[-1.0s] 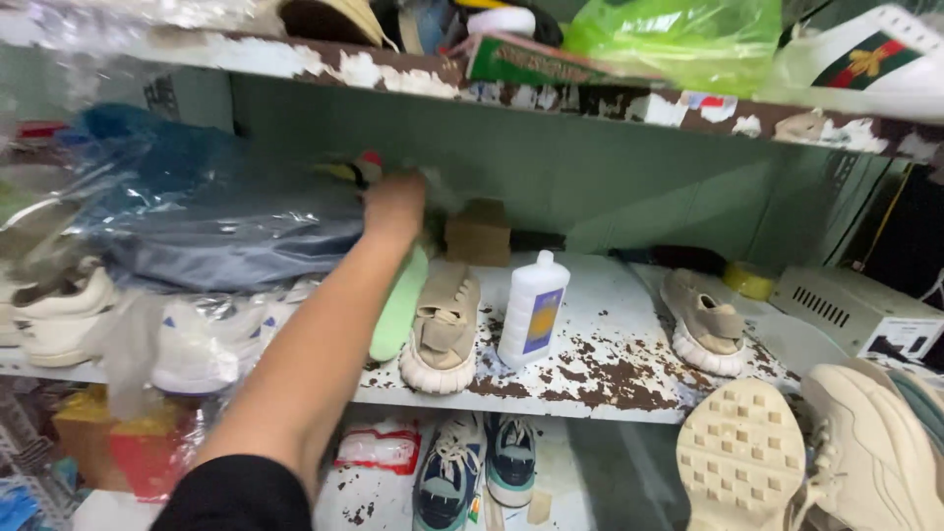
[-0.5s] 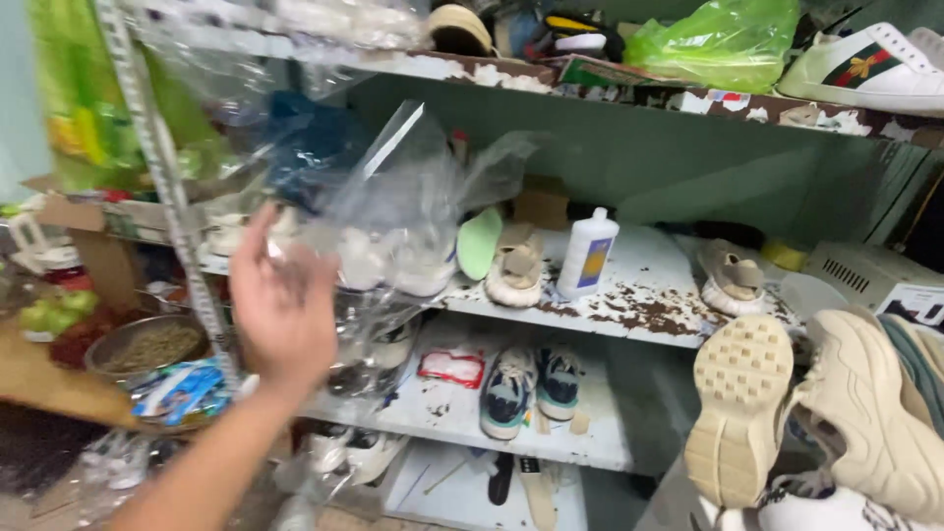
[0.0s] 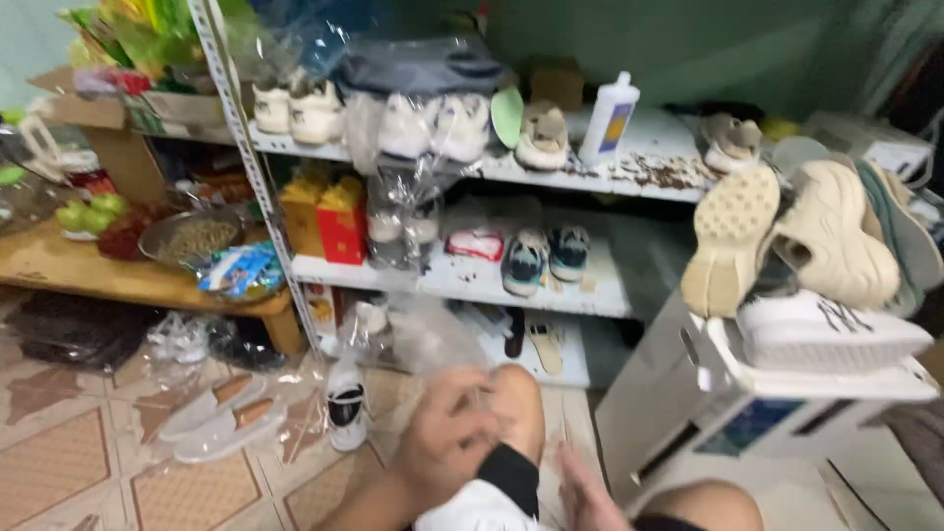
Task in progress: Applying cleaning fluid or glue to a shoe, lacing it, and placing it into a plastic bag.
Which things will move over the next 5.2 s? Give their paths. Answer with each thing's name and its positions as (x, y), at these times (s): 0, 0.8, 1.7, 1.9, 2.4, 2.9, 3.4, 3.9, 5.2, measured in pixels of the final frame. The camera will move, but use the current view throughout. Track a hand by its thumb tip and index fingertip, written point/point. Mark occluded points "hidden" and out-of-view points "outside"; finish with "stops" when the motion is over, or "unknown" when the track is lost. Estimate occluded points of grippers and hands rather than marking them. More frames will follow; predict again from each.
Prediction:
clear plastic bag: (428, 339) (472, 430) (466, 432) (501, 454) (408, 439) (435, 436) (380, 431) (236, 379) (490, 453)
white lace-up sneaker with black lining: (479, 513) (479, 513) (479, 513) (479, 513) (479, 513) (479, 513) (479, 513) outside (485, 414)
left hand: (493, 432)/(497, 427) (488, 527)/outside (452, 481)/(445, 479) (459, 521)/(454, 515) (485, 515)/(452, 522) (387, 435)/(355, 450) (376, 455)/(379, 441) (285, 445)/(321, 373) outside

